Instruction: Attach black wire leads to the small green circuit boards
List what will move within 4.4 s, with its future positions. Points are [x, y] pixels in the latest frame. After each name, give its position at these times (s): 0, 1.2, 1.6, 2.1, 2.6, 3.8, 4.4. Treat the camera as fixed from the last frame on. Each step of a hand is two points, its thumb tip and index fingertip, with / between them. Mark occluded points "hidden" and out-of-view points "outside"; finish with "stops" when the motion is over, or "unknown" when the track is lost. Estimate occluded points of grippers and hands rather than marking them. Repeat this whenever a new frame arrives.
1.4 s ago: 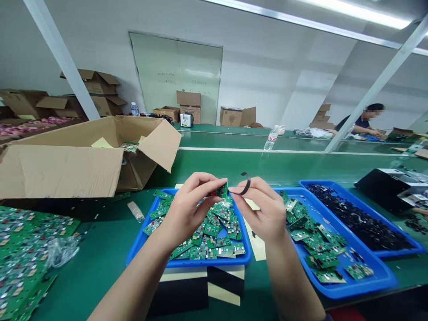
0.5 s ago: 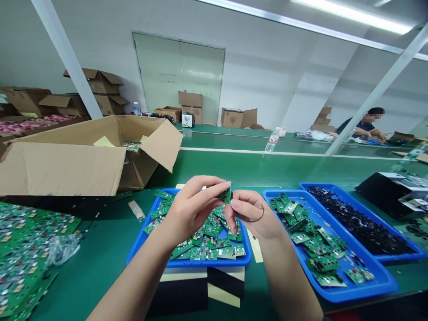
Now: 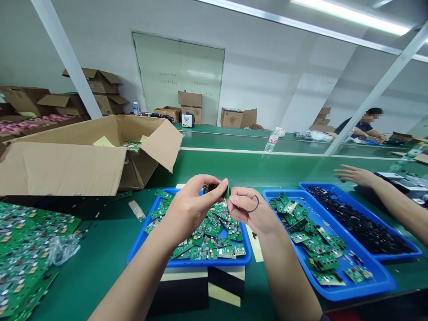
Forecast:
thin black adhesive strip: [255, 201] [240, 173] [246, 169] [275, 178] [276, 172] [238, 199] [239, 199]
small green circuit board: hidden hidden hidden hidden [198, 198] [211, 216] [202, 221]
left hand: [216, 198]/[232, 187] [229, 196]/[237, 191] [231, 196]/[235, 186] [202, 210]/[200, 199] [201, 194]/[200, 199] [216, 225]/[212, 206] [210, 220]/[213, 216]
right hand: [229, 200]/[232, 212] [236, 189]/[239, 169] [236, 189]/[236, 168] [277, 190]/[277, 178] [274, 183]/[279, 173] [229, 210]/[234, 203] [233, 208]/[234, 204]

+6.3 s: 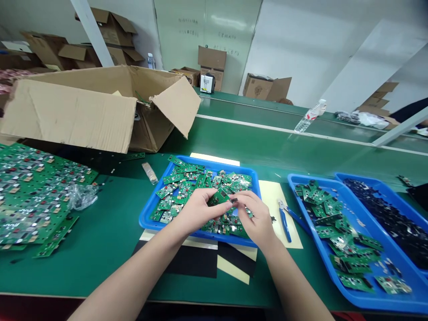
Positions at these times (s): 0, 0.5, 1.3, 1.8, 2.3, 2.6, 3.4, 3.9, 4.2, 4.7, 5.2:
thin black adhesive strip: [234, 200] [236, 196] [232, 200] [232, 199] [232, 200] [232, 200] [235, 195] [236, 188] [243, 193] [235, 196] [234, 199]
small green circuit board: [219, 198] [223, 194] [228, 202] [230, 204] [229, 206] [229, 206] [228, 204] [226, 199] [229, 200] stops
left hand: [234, 205]/[221, 213] [235, 202]/[231, 202] [236, 198]/[232, 211] [236, 203]/[244, 203] [235, 203]/[237, 213] [235, 204]/[236, 215] [236, 195]/[231, 215] [233, 196]/[235, 203] [237, 206]/[239, 191] [233, 202]/[235, 189] [227, 199]/[238, 191]
right hand: [240, 206]/[227, 199] [238, 201]/[234, 199] [237, 205]/[234, 209] [237, 205]/[235, 209] [237, 206]/[234, 210] [236, 206]/[233, 209] [241, 199]/[235, 200] [250, 196]/[254, 179] [241, 201]/[239, 204] [240, 207]/[232, 199] [236, 202]/[235, 212]

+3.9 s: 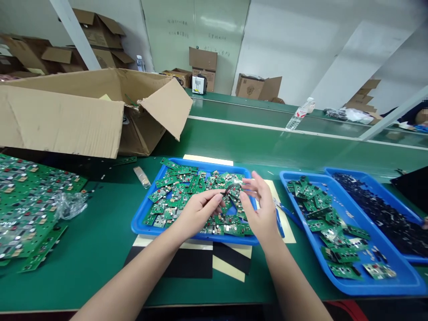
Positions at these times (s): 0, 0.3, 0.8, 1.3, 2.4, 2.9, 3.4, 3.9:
thin black adhesive strip: [228, 189] [235, 193] [227, 197] [226, 200] [226, 200] [229, 209] [230, 213] [228, 193]
left hand: [225, 196]/[227, 203] [229, 206]/[231, 192] [225, 203]/[227, 189] [219, 200]/[229, 191] [225, 206]/[229, 189] [223, 203]/[226, 190] [229, 211]/[228, 198] [226, 205]/[230, 191]
right hand: [242, 195]/[245, 179] [233, 202]/[231, 204] [232, 207]/[224, 200] [227, 202]/[227, 213] [227, 199]/[228, 209] [230, 205]/[231, 217] [226, 209]/[232, 218] [230, 200]/[232, 190]

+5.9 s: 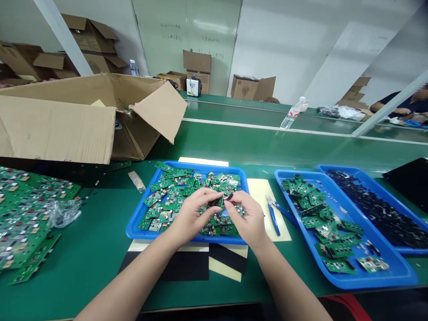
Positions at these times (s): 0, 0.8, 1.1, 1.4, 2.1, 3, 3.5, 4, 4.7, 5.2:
thin black adhesive strip: [229, 196] [221, 202] [221, 206] [221, 207] [223, 206] [222, 203] hidden hidden hidden hidden
small green circuit board: [218, 202] [217, 200] [217, 204] [217, 207] [221, 207] [218, 221] [259, 194] [337, 220] hidden hidden
left hand: [220, 208]/[227, 196] [212, 203]/[222, 194] [216, 208]/[223, 198] [221, 216]/[226, 203] [224, 215]/[227, 207] [227, 205]/[222, 208] [222, 195]/[226, 198] [225, 199]/[230, 203] [225, 202]/[228, 202] [136, 253]/[139, 247]
right hand: [228, 203]/[227, 209] [221, 207]/[222, 214] [220, 211]/[226, 219] [219, 213]/[227, 222] [222, 213]/[226, 219] [223, 206]/[224, 189] [267, 190]/[266, 176] [333, 211]/[334, 198] [264, 212]/[261, 215] [266, 215]/[274, 224]

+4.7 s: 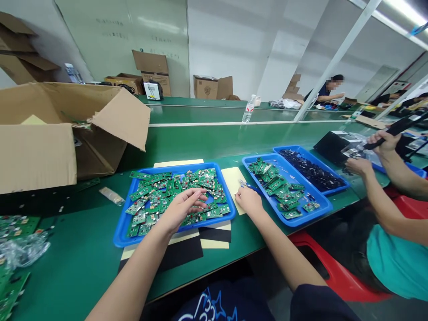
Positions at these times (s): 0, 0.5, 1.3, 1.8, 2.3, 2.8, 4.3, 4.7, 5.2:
thin black adhesive strip: hidden hidden hidden hidden [154, 254] [230, 186] [209, 204] [200, 195] [201, 198]
left hand: [204, 191]/[207, 192] [132, 255]/[132, 252] [138, 274]/[133, 272] [144, 274]/[143, 257] [127, 286]/[139, 273] [104, 298]/[119, 290] [193, 193]/[192, 189] [201, 195]/[201, 201] [203, 197]/[199, 204]
right hand: [239, 195]/[238, 198] [241, 197]/[249, 202] [153, 267]/[143, 271] [145, 268]/[139, 274] [158, 247]/[156, 252] [238, 156]/[239, 154] [203, 191]/[195, 188] [203, 195]/[192, 180] [203, 200]/[190, 185]

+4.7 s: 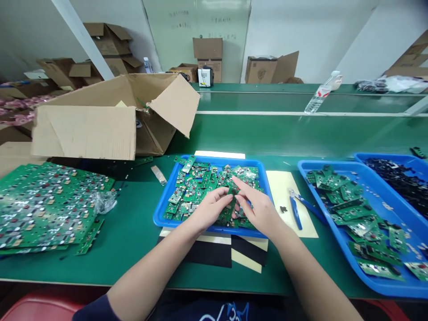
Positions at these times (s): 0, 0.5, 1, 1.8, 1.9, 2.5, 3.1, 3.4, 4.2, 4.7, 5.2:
thin black adhesive strip: [236, 196] [236, 199] [235, 199] [240, 196] [239, 194] [234, 182] [241, 187] [256, 201] [265, 232] [255, 230] [236, 193]
small green circuit board: [232, 190] [233, 193] [234, 191] [230, 208] [229, 206] [218, 190] [226, 195] [224, 188] [228, 194] [232, 196] [232, 206]
left hand: [238, 196]/[236, 202] [239, 199]/[234, 206] [237, 197]/[230, 205] [238, 197]/[231, 209] [237, 197]/[229, 209] [221, 183]/[226, 182] [235, 199]/[237, 192] [225, 192]/[226, 181] [228, 198]/[231, 188] [235, 202]/[236, 192] [237, 200]/[239, 195]
right hand: [239, 197]/[230, 177] [239, 201]/[227, 181] [239, 199]/[231, 178] [242, 193]/[234, 194] [243, 192]/[233, 191] [252, 189]/[245, 187] [241, 194]/[239, 199] [241, 213]/[229, 208] [236, 200]/[231, 194] [234, 198]/[233, 192] [241, 193]/[237, 194]

